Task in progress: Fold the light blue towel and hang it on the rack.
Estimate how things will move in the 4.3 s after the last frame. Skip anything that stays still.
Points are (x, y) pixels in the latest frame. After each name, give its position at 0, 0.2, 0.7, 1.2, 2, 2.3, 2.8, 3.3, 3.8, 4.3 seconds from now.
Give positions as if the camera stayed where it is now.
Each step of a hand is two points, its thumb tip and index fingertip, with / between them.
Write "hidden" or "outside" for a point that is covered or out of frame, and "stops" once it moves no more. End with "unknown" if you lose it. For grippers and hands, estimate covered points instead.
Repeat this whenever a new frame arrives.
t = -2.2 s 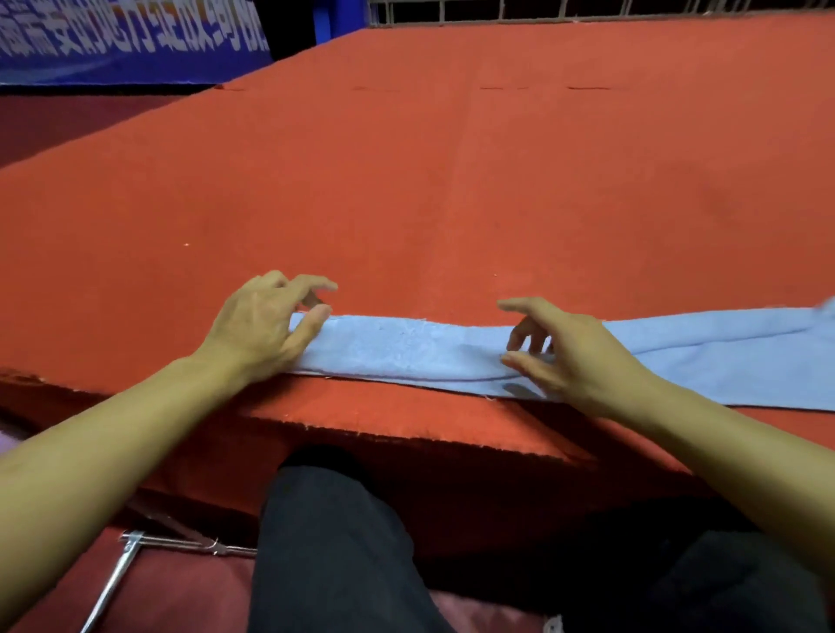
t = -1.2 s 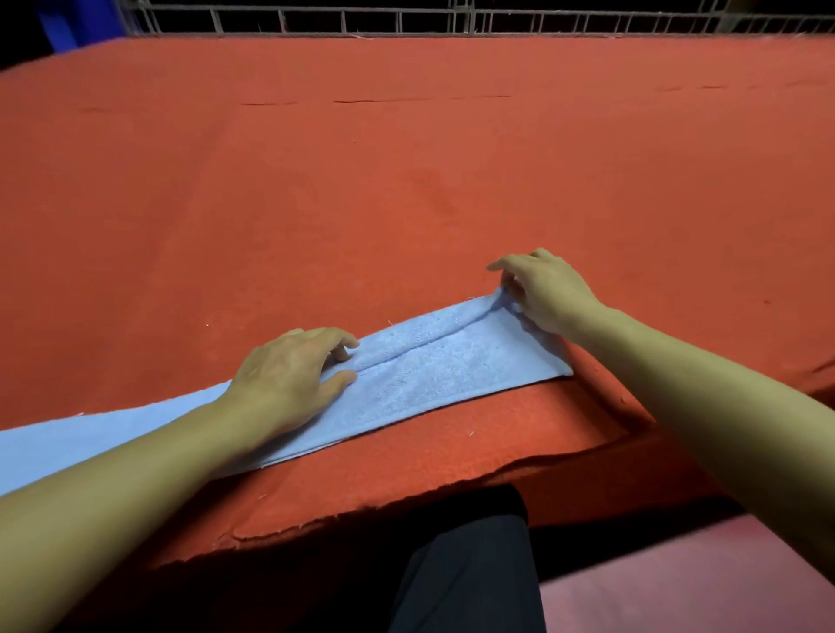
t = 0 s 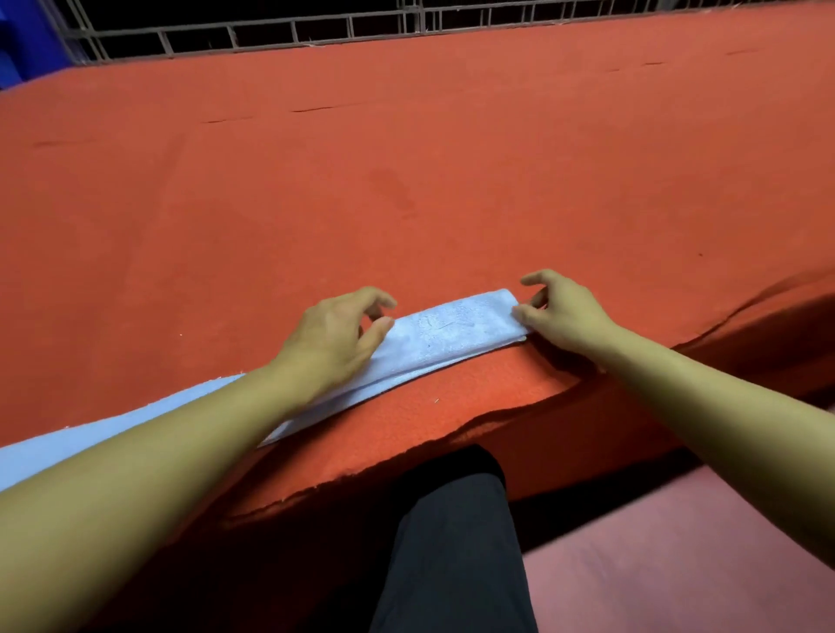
light blue towel: (215, 395) (372, 379) (354, 377) (421, 359) (279, 402) (267, 407) (233, 422) (296, 393) (228, 418) (162, 438)
left hand: (387, 322)/(391, 307) (477, 290)/(473, 276) (502, 303)/(509, 277) (532, 283)/(529, 258) (221, 438)/(216, 408) (182, 439)/(189, 414) (150, 427)/(179, 402) (88, 474)/(100, 410) (110, 443)/(126, 379) (334, 396)/(337, 347)
right hand: (516, 310)/(520, 284) (514, 320)/(517, 288) (506, 313)/(517, 275) (538, 299)/(558, 268) (336, 398)/(321, 379) (346, 386)/(325, 371) (257, 400)/(254, 378) (177, 441)/(177, 385) (220, 414)/(217, 363) (427, 345)/(428, 311)

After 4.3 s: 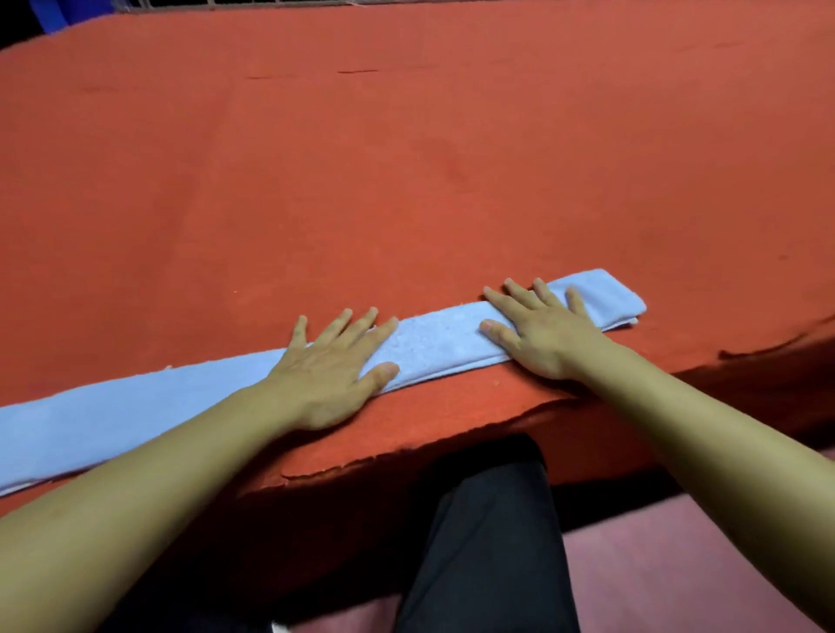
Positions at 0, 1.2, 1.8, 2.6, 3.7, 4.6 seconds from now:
light blue towel: (222, 389) (285, 360) (290, 369) (357, 367) (123, 434) (131, 417)
left hand: (393, 365)/(395, 316) (431, 320)/(430, 291) (531, 231)/(515, 205) (345, 280)/(286, 222) outside/(7, 371) (79, 398)/(128, 358)
right hand: (486, 323)/(487, 288) (595, 283)/(579, 250) (543, 230)/(536, 189) (303, 233)/(279, 186) (36, 385)/(30, 330) (275, 320)/(264, 293)

